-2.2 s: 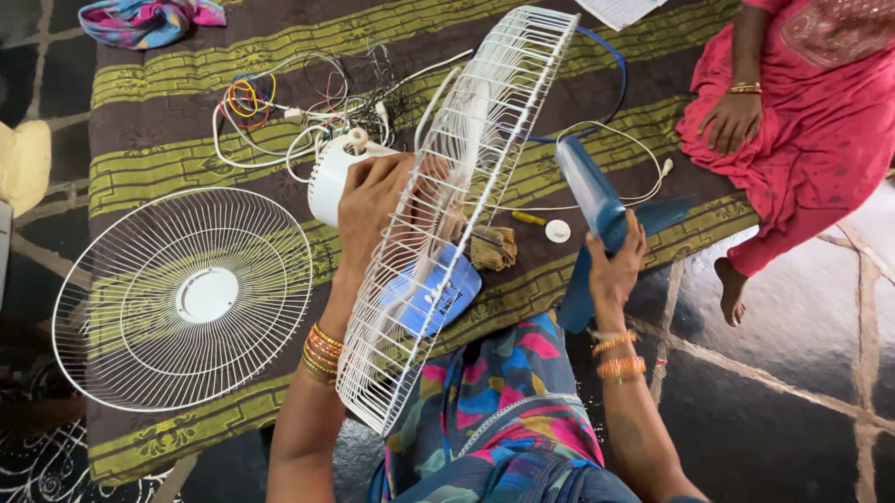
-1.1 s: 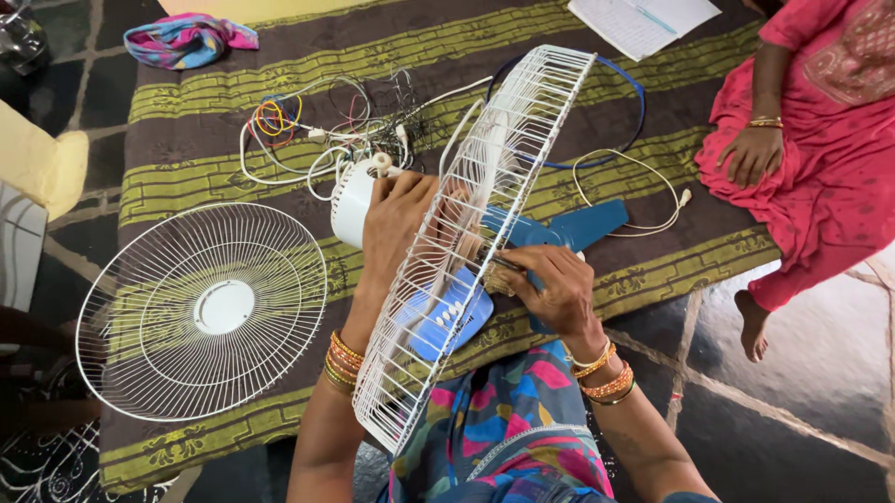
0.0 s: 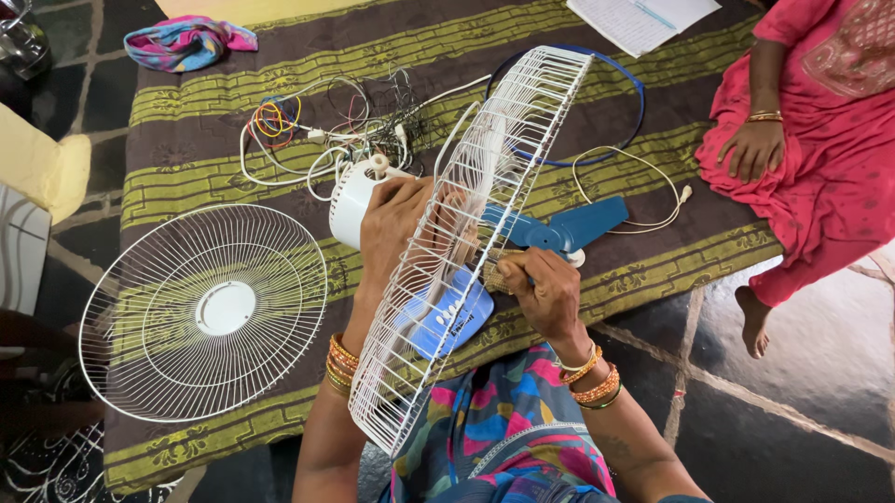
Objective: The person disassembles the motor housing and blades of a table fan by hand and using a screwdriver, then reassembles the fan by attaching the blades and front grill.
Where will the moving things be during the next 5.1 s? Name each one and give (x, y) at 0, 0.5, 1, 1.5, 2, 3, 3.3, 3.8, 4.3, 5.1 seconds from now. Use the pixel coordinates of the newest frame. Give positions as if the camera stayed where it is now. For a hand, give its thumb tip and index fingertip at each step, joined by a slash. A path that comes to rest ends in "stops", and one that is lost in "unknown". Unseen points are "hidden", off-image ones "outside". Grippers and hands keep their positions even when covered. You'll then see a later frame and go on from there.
table fan body with white rear grill and blue base: (438, 238) (435, 233) (432, 230) (434, 238) (433, 239) (424, 242) (422, 242) (431, 255) stops
blue three-blade fan propeller: (545, 238) (545, 238) (542, 241) (547, 238) (548, 239) (606, 238) (555, 287) (533, 291) (545, 290) (538, 297)
left hand: (459, 216)/(457, 192) (452, 212)/(450, 189) (449, 208)/(447, 188) (449, 213)/(441, 182) (449, 208)/(440, 181) (445, 206)/(433, 181) (439, 216)/(435, 188) (459, 229)/(448, 203) (452, 221)/(440, 200) (466, 234)/(453, 200)
right hand: (501, 261)/(507, 266) (622, 227)/(601, 230) (529, 247)/(544, 244) (526, 250)/(537, 220) (528, 258)/(539, 223) (601, 267)/(619, 218) (568, 336)/(575, 246) (520, 340)/(556, 285) (516, 324)/(563, 301) (513, 331)/(562, 285)

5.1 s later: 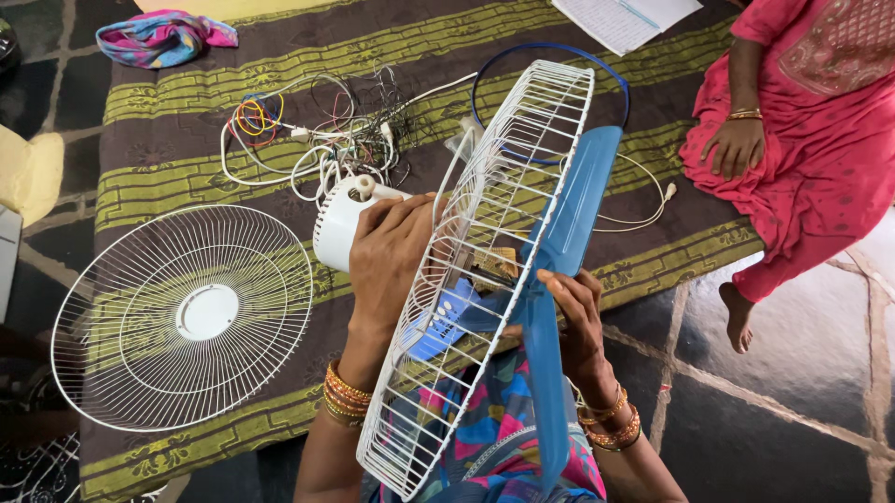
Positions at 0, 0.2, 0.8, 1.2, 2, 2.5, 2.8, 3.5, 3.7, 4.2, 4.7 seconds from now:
table fan body with white rear grill and blue base: (427, 258) (433, 262) (441, 270) (423, 313) (433, 311) (429, 307) (435, 294) (449, 304) (462, 314) (456, 344) (454, 333)
blue three-blade fan propeller: (531, 296) (533, 301) (540, 303) (525, 338) (521, 348) (528, 324) (528, 308) (521, 315) (529, 313) (504, 369) (506, 369)
left hand: (458, 232)/(445, 198) (460, 231)/(445, 201) (472, 238)/(461, 221) (438, 294)/(435, 270) (450, 293)/(446, 277) (452, 283)/(447, 264) (456, 265)/(449, 251) (471, 272)/(461, 259) (477, 291)/(469, 278) (451, 337)/(450, 324) (452, 336)/(453, 322)
right hand: (505, 330)/(555, 284) (513, 321)/(551, 274) (521, 325)/(551, 295) (501, 366)/(523, 367) (498, 376)/(540, 362) (499, 359)/(546, 330) (516, 348)/(523, 330) (515, 340)/(539, 303) (506, 361)/(537, 319) (489, 410)/(505, 412) (495, 411)/(503, 422)

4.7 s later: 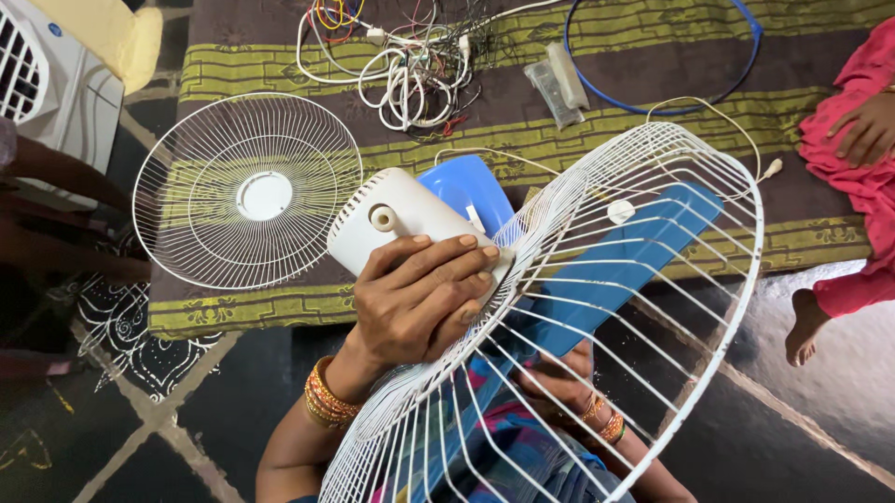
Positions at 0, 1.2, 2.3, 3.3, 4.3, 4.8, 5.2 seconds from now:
table fan body with white rear grill and blue base: (482, 289) (486, 290) (443, 184) (461, 113) (457, 102) (461, 112) (443, 131)
blue three-blade fan propeller: (531, 335) (543, 339) (532, 202) (540, 117) (531, 105) (529, 123) (518, 156)
left hand: (479, 293)/(484, 277) (495, 310)/(491, 289) (468, 142)/(460, 103) (504, 8)/(497, 23) (493, 0)/(493, 28) (494, 27)/(494, 30) (483, 78)/(464, 35)
right hand: (511, 374)/(516, 387) (534, 353)/(549, 351) (549, 224)/(554, 198) (562, 125)/(560, 101) (549, 115)/(554, 105) (522, 168)/(569, 73) (541, 177)/(545, 100)

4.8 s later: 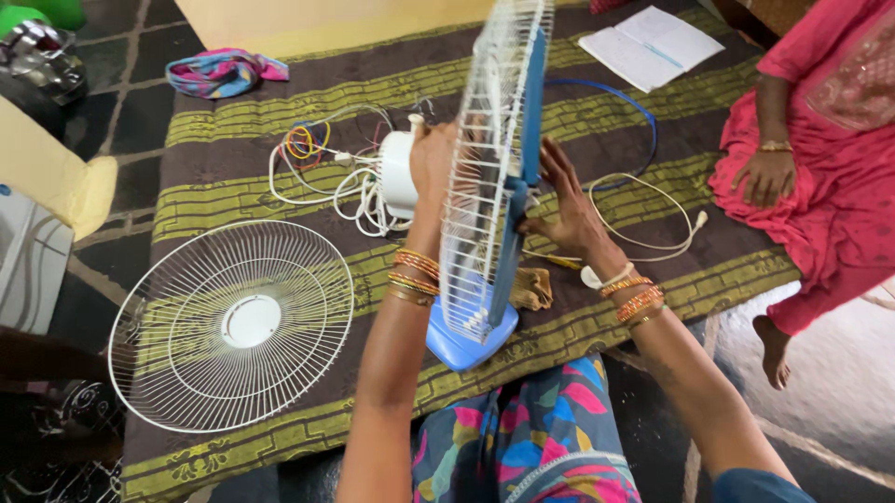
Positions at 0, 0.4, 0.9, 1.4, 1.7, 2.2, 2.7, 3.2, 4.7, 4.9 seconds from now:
table fan body with white rear grill and blue base: (459, 189) (451, 204) (452, 208) (456, 207) (449, 212) (451, 216) (458, 216) (457, 212) (461, 206) (458, 203)
blue three-blade fan propeller: (517, 189) (511, 215) (521, 222) (517, 213) (510, 209) (512, 221) (514, 204) (515, 213) (514, 221) (509, 231)
left hand: (478, 125)/(476, 127) (478, 160)/(458, 132) (475, 161)/(461, 164) (477, 154)/(459, 162) (472, 155)/(457, 151) (466, 148)/(461, 139) (454, 145)/(449, 155) (455, 148)/(452, 156) (459, 164)/(464, 163) (461, 166)/(469, 164)
right hand: (518, 224)/(542, 148) (531, 230)/(527, 169) (530, 242)/(529, 203) (510, 265)/(531, 200) (523, 246)/(526, 196) (495, 257)/(517, 195) (499, 255)/(527, 206) (493, 271)/(530, 202) (528, 243)/(540, 196) (525, 245)/(531, 211)

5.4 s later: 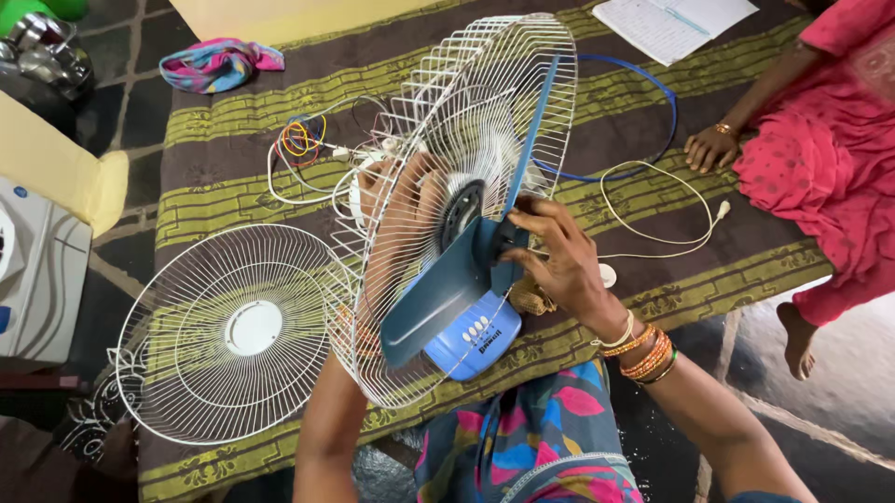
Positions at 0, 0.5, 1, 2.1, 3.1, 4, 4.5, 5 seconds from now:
table fan body with white rear grill and blue base: (441, 212) (437, 208) (442, 210) (437, 199) (431, 195) (439, 208) stops
blue three-blade fan propeller: (498, 240) (489, 245) (490, 249) (485, 230) (447, 240) (431, 259) stops
white round blade cap: (606, 275) (606, 275) (606, 275) (606, 275) (606, 275) (606, 275) (594, 269) (592, 291)
left hand: (436, 183)/(431, 172) (393, 167)/(391, 149) (392, 167)/(392, 146) (445, 318)/(418, 281) (442, 252)/(444, 241) (426, 268)/(430, 247) (420, 264)/(422, 243) (426, 264)/(429, 239)
right hand: (504, 257)/(512, 216) (498, 248)/(518, 202) (484, 255)/(505, 213) (499, 247)/(510, 206) (590, 216)/(637, 184) (578, 288)/(580, 266) (598, 277)/(607, 259) (591, 300)/(594, 284)

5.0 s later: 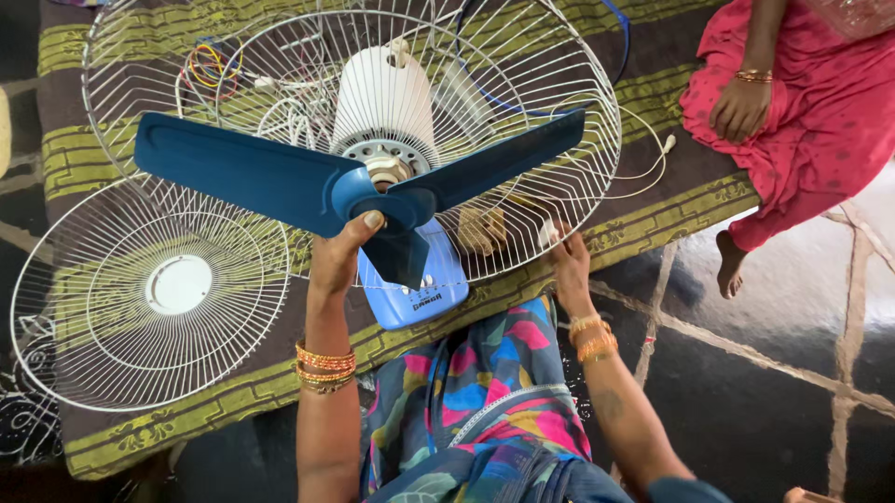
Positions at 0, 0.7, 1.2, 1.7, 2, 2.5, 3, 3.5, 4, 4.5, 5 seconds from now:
table fan body with white rear grill and blue base: (383, 144) (397, 137) (409, 136) (403, 137) (398, 144) (395, 147) (398, 145) (405, 140) (400, 146) (396, 140) (399, 134)
blue three-blade fan propeller: (380, 204) (412, 196) (449, 193) (448, 193) (450, 192) (449, 192) (449, 195) (461, 182) (453, 186) (454, 184) (454, 173)
white round blade cap: (551, 233) (546, 268) (451, 219) (448, 211) (454, 206) (458, 207) (463, 206) (458, 205) (441, 218) (440, 216) (445, 207)
left hand: (375, 213)/(376, 185) (409, 215)/(409, 181) (455, 219)/(451, 187) (459, 223)/(448, 180) (463, 221)/(447, 169) (463, 221)/(447, 176) (465, 219)/(449, 165) (473, 218)/(463, 193) (463, 220)/(435, 171) (469, 215)/(443, 165) (467, 210)/(441, 165)
right hand: (550, 242)/(553, 226) (562, 284)/(565, 251) (458, 239)/(474, 207) (455, 229)/(473, 200) (459, 225)/(478, 196) (463, 222)/(481, 189) (461, 208)/(489, 207) (467, 217)/(484, 189) (462, 219)/(477, 194) (464, 219)/(474, 198) (467, 203)/(490, 176)

